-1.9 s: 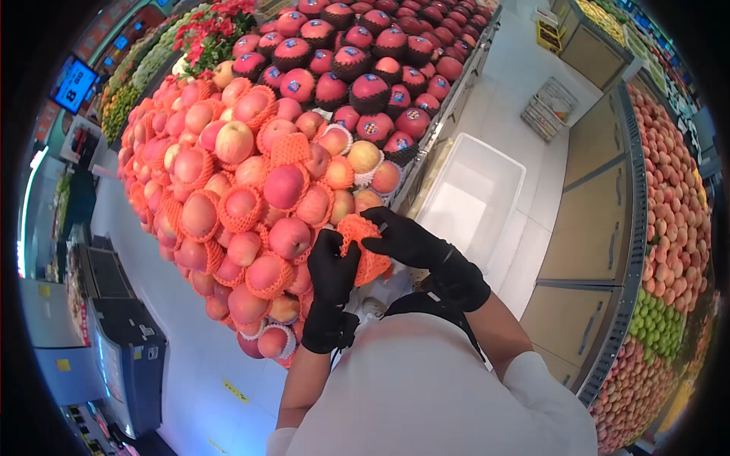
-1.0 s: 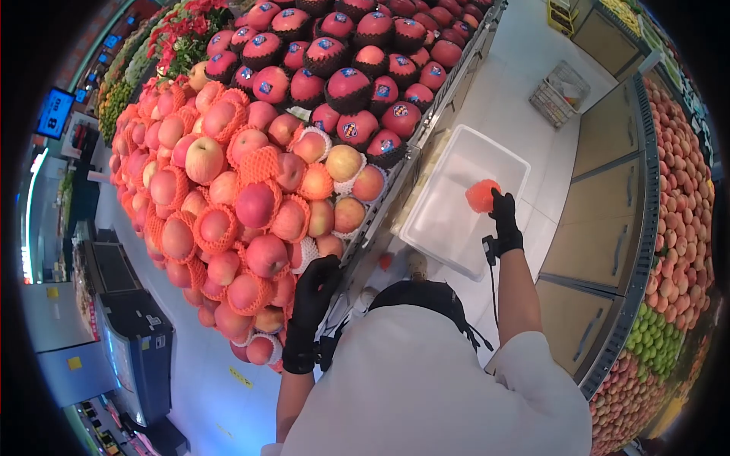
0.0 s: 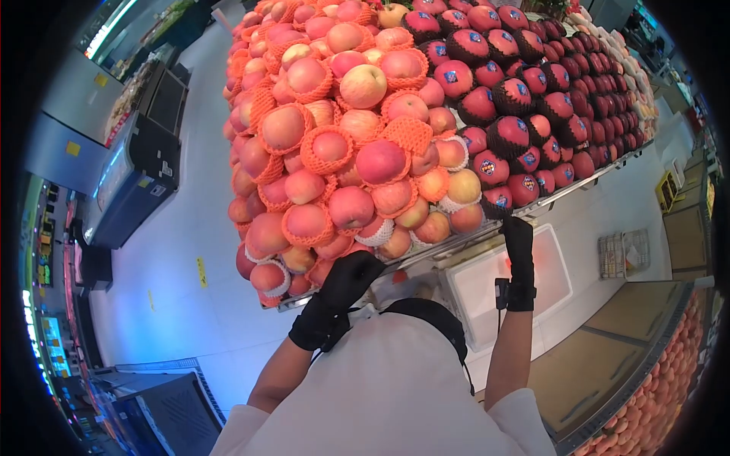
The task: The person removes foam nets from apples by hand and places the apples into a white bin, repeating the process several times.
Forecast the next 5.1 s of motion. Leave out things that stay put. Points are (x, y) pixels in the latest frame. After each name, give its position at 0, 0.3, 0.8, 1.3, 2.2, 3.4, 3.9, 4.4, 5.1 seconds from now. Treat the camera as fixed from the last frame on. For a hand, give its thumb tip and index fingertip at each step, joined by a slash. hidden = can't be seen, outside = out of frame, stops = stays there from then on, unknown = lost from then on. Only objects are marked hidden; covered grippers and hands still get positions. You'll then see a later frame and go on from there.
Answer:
orange foam net: (407, 133) (407, 133) (452, 134) (521, 270) stops
yellow-red apple: (363, 85) (363, 85) (363, 85) (363, 85) (363, 85) (358, 88) (360, 83) (395, 198) (414, 268)
left hand: (379, 271)/(380, 269) (363, 273)/(363, 268) (338, 275)/(338, 271) (374, 264)/(375, 260) (383, 279)/(384, 274) (317, 290)/(315, 302) (312, 280)/(311, 287) (344, 249)/(344, 207) (385, 268)/(399, 253)
right hand: (503, 218)/(501, 223) (432, 151)/(438, 134) (473, 157)/(473, 145) (527, 287)/(530, 278) (518, 242)/(519, 253) (359, 83)/(339, 73) (364, 104)/(349, 61) (368, 237)/(400, 163) (429, 277)/(434, 244)

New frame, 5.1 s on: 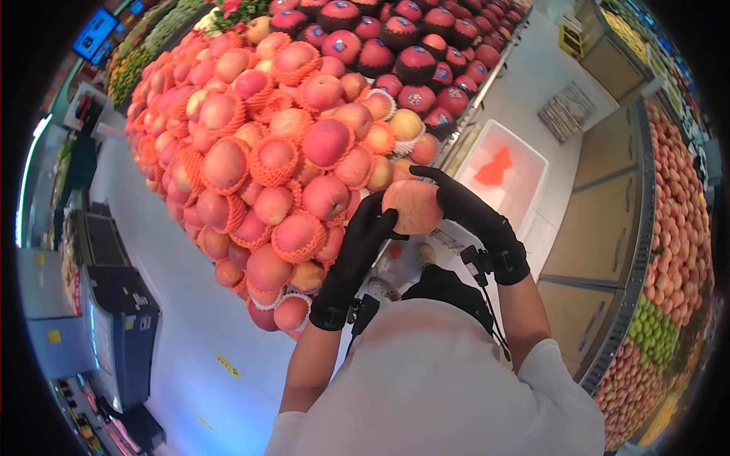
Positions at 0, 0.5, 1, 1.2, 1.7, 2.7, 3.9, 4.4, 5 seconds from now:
orange foam net: (503, 157) (503, 157) (503, 157) (503, 157) (503, 157) (503, 157) (504, 185) (491, 159) (483, 157)
yellow-red apple: (413, 206) (486, 206) (500, 193) (485, 197) (457, 208) (447, 213) stops
left hand: (393, 213)/(394, 198) (422, 211)/(420, 197) (417, 216)/(410, 205) (420, 217)/(410, 208) (408, 234)/(397, 226) (399, 247)/(389, 241) (409, 249)/(406, 246) (412, 245)/(410, 242) (409, 249)/(407, 248)
right hand: (434, 196)/(416, 173) (487, 227)/(486, 186) (495, 207)/(502, 181) (483, 208)/(482, 190) (461, 221)/(457, 201) (449, 224)/(448, 202) (490, 185)/(490, 180) (490, 168)/(489, 159) (499, 170)/(498, 168)

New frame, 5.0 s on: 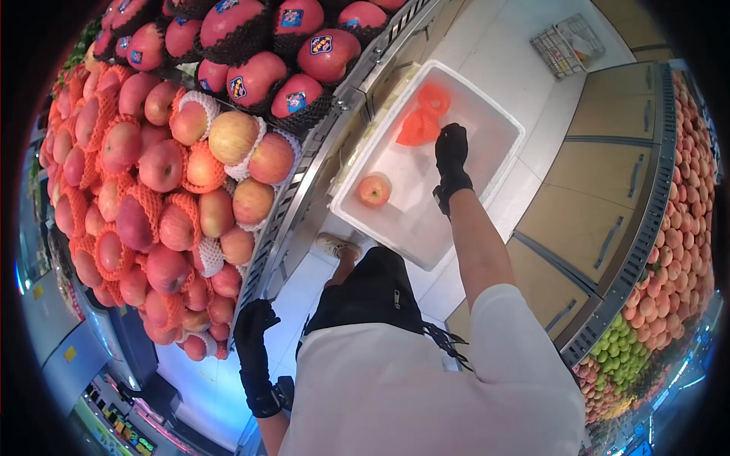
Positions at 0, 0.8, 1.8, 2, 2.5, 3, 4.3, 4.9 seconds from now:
orange foam net: hidden hidden (412, 140) (424, 130) (433, 133) stops
left hand: (261, 314)/(265, 304) (264, 319)/(267, 308) (264, 324)/(265, 313) (264, 325)/(265, 314) (249, 330)/(253, 319) (219, 350)/(235, 356) (164, 368)/(174, 369) (172, 378)/(182, 375)
right hand: (445, 134)/(444, 131) (434, 129)/(446, 125) (417, 153)/(417, 143) (428, 145)/(430, 134) (444, 135)/(446, 132) (440, 149)/(439, 144) (196, 237)/(201, 239) (99, 297)/(80, 282)

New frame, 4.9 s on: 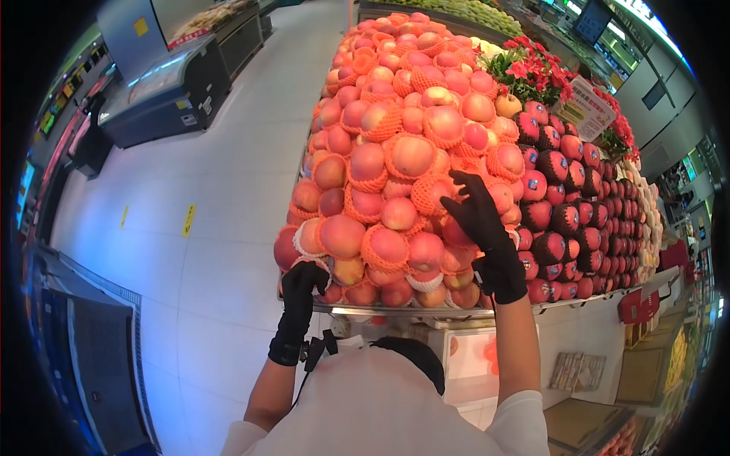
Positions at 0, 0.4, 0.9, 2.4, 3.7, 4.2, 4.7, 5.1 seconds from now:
large pink-red apple: (412, 155) (409, 155) (406, 156) (457, 195) (432, 240) (436, 245) (441, 239) (437, 247)
orange foam net: (409, 174) (395, 161) (393, 158) (442, 194) (435, 220) (442, 223) (447, 219) (446, 227)
left hand: (309, 267)/(320, 282) (304, 277)/(314, 290) (300, 283)/(312, 295) (370, 190)/(368, 171) (423, 259)/(421, 224) (413, 248)/(414, 225) (412, 246)/(414, 231) (418, 238)/(420, 223)
right hand: (444, 203)/(453, 176) (403, 181)/(407, 126) (407, 169)/(398, 133) (455, 218)/(479, 171) (432, 267)/(455, 222) (442, 267)/(457, 224) (446, 262)/(468, 219) (442, 273)/(465, 226)

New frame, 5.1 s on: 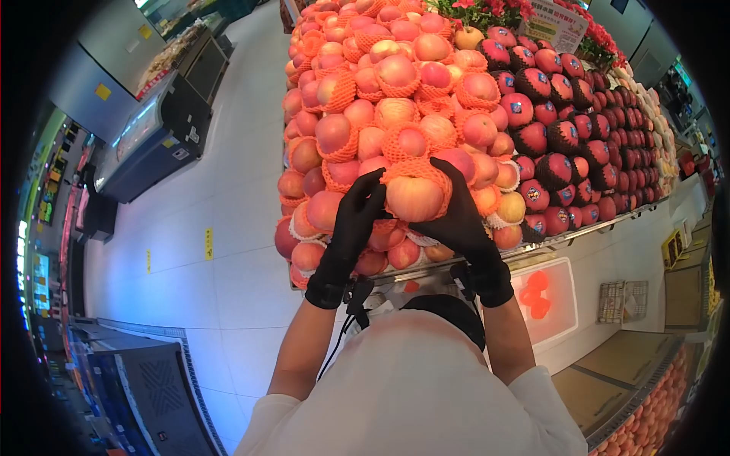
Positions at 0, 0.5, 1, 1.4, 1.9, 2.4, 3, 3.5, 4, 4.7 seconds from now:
large pink-red apple: (414, 195) (419, 192) (423, 193) (423, 191) (423, 181) (404, 172) (417, 167) (419, 165) (424, 203) (452, 273)
orange foam net: (416, 171) (419, 169) (424, 170) (425, 166) (435, 201) (435, 190) (445, 183) (454, 186) (474, 204) (514, 325)
left hand: (385, 190)/(386, 175) (390, 193)/(381, 175) (419, 224)/(391, 170) (414, 215)/(389, 170) (407, 196)/(384, 170) (393, 186)/(395, 170) (400, 179)/(391, 150) (398, 175)/(412, 164) (422, 226)/(427, 190) (444, 306)/(462, 252)
right hand: (411, 219)/(428, 163) (411, 221)/(436, 157) (448, 186)/(446, 163) (453, 181)/(448, 163) (441, 195)/(447, 169) (436, 173)/(439, 159) (440, 176)/(452, 160) (449, 181)/(454, 167) (489, 211)/(485, 195) (530, 328)/(523, 330)

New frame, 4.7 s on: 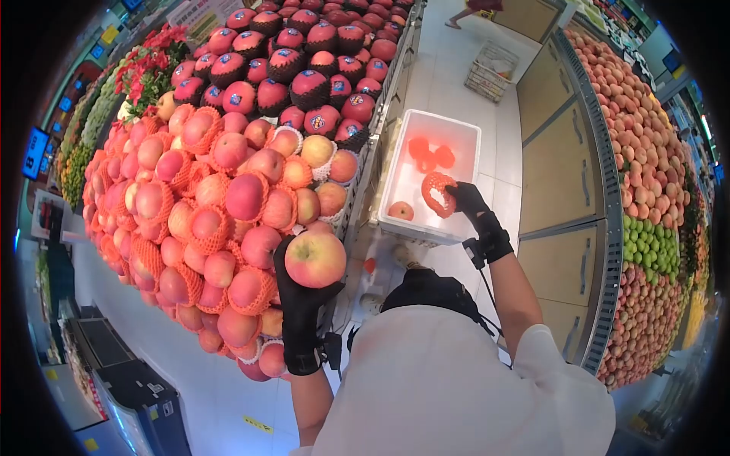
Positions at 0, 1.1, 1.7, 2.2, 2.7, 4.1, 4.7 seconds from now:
large pink-red apple: (315, 259) (383, 199) (439, 176) (429, 219) (419, 232) stops
left hand: (343, 281)/(300, 239) (411, 217)/(384, 180) (365, 256)/(343, 238) (372, 268)/(352, 258) (376, 281)/(358, 274) (367, 278)/(352, 270) (368, 287)/(352, 280)
right hand: (444, 184)/(443, 190) (391, 220)/(371, 211) (443, 174)/(435, 170) (426, 224)/(421, 220) (415, 241)/(416, 222) (419, 225)/(424, 214) (410, 229)/(420, 215)

